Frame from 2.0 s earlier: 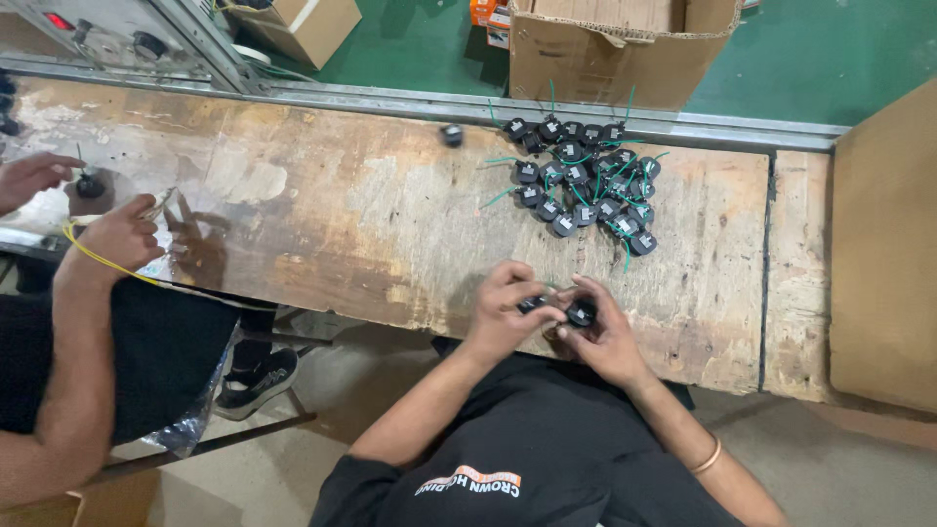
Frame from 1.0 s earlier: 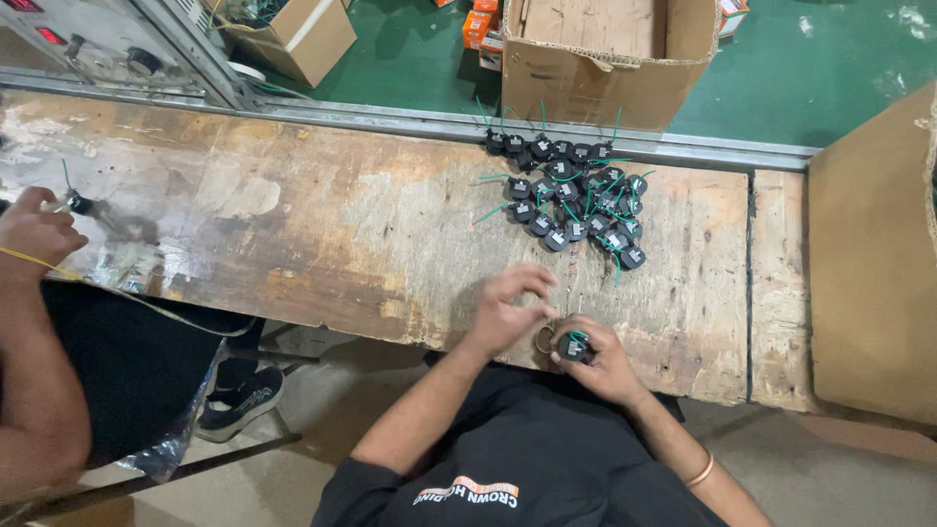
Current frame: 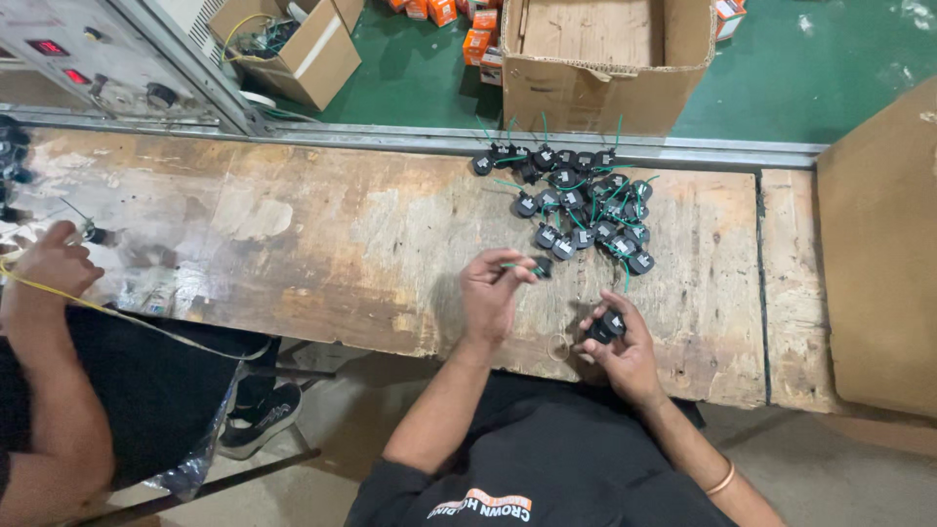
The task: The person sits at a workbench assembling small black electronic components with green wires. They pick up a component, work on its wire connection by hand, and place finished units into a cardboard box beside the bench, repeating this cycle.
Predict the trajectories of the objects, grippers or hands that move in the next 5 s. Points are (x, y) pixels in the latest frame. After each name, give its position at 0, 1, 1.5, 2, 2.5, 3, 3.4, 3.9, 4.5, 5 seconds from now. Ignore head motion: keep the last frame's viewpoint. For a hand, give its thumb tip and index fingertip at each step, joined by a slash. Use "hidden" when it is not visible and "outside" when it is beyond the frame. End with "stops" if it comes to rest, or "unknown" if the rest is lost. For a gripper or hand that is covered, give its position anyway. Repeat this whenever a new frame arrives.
bunch of black components with green wires: (606, 326) (590, 355) (603, 361) (608, 358) (596, 367) (630, 334) (625, 333) (623, 345) (633, 331) (628, 342)
black component with green wire: (540, 268) (581, 348) hidden hidden hidden hidden hidden hidden hidden hidden
black component with green wire: hidden (470, 161) (470, 161) (580, 335) (571, 352) hidden hidden hidden hidden hidden
black component with green wire: hidden hidden hidden (504, 203) (504, 203) (500, 205) (590, 335) (584, 352) (597, 337) (589, 348)
left hand: (525, 268)/(516, 252) (589, 346)/(581, 336) (484, 163)/(444, 122) (573, 302)/(575, 292) (578, 342)/(563, 329) (490, 204)/(489, 200) (586, 313)/(589, 304) (586, 342)/(569, 323) (593, 326)/(596, 313) (596, 335)/(585, 325)
right hand: (587, 345)/(599, 300) (566, 362)/(576, 336) (567, 367)/(580, 352) (578, 366)/(585, 316) (566, 370)/(574, 340) (642, 341)/(622, 314) (617, 344)/(609, 310) (600, 360)/(601, 326) (618, 345)/(616, 314) (605, 358)/(606, 327)

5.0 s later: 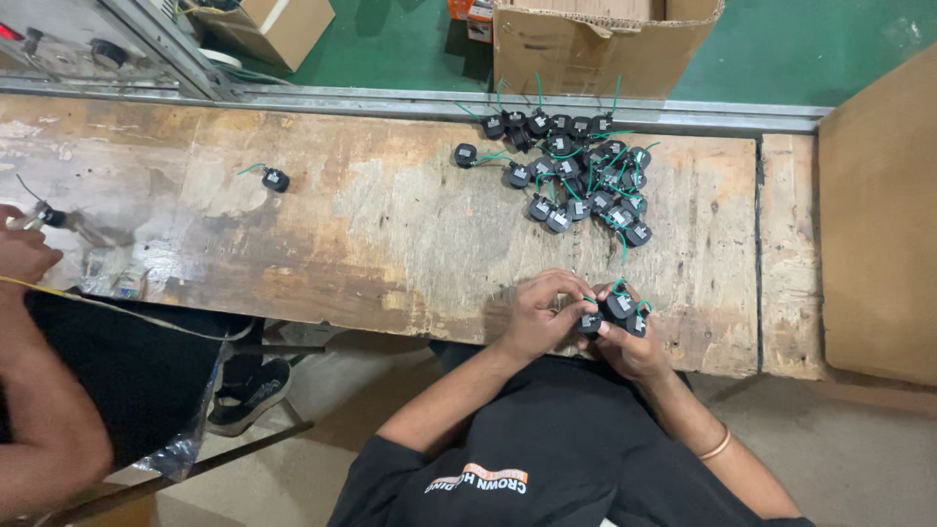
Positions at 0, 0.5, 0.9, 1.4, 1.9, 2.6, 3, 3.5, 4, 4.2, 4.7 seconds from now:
black component with green wire: (275, 180) (271, 178) (302, 161) (409, 120) (409, 120) (409, 120) (409, 120) (429, 169) (603, 326) (591, 319) (593, 322)
black component with green wire: hidden (144, 210) (144, 210) (275, 186) (431, 211) (597, 319) (608, 319) (601, 318) (607, 330) (595, 324) (590, 324)
left hand: (595, 306)/(584, 296) (337, 189)/(310, 176) (396, 204)/(369, 182) (349, 201)/(289, 185) (446, 207)/(447, 194) (584, 321)/(579, 311) (480, 177)/(477, 165) (438, 171)/(440, 154) (596, 307)/(607, 298) (581, 323)/(586, 314) (417, 198)/(396, 180)

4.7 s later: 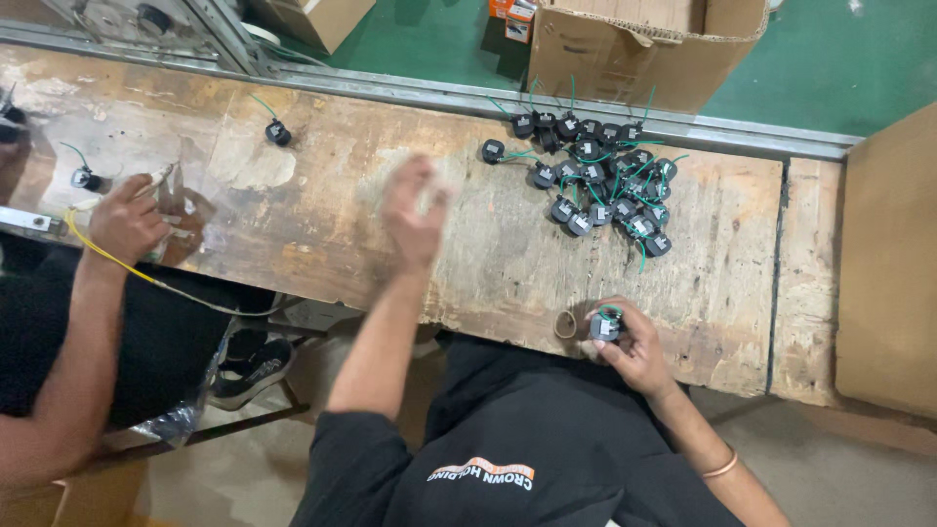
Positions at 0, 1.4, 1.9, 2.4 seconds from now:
black component with green wire: (493, 151) (493, 151) (496, 155) (495, 230)
black component with green wire: (605, 326) (611, 333) (616, 345) (632, 330)
black component with green wire: (605, 326) (613, 333) (619, 345) (633, 326)
black component with green wire: (278, 133) (615, 325) (619, 336) (626, 312)
left hand: (443, 188)/(424, 167) (597, 340)/(596, 325) (509, 186)/(505, 155) (497, 224)/(503, 214)
right hand: (595, 343)/(595, 313) (577, 339)/(589, 316) (576, 343)/(602, 336) (592, 328)/(597, 300)

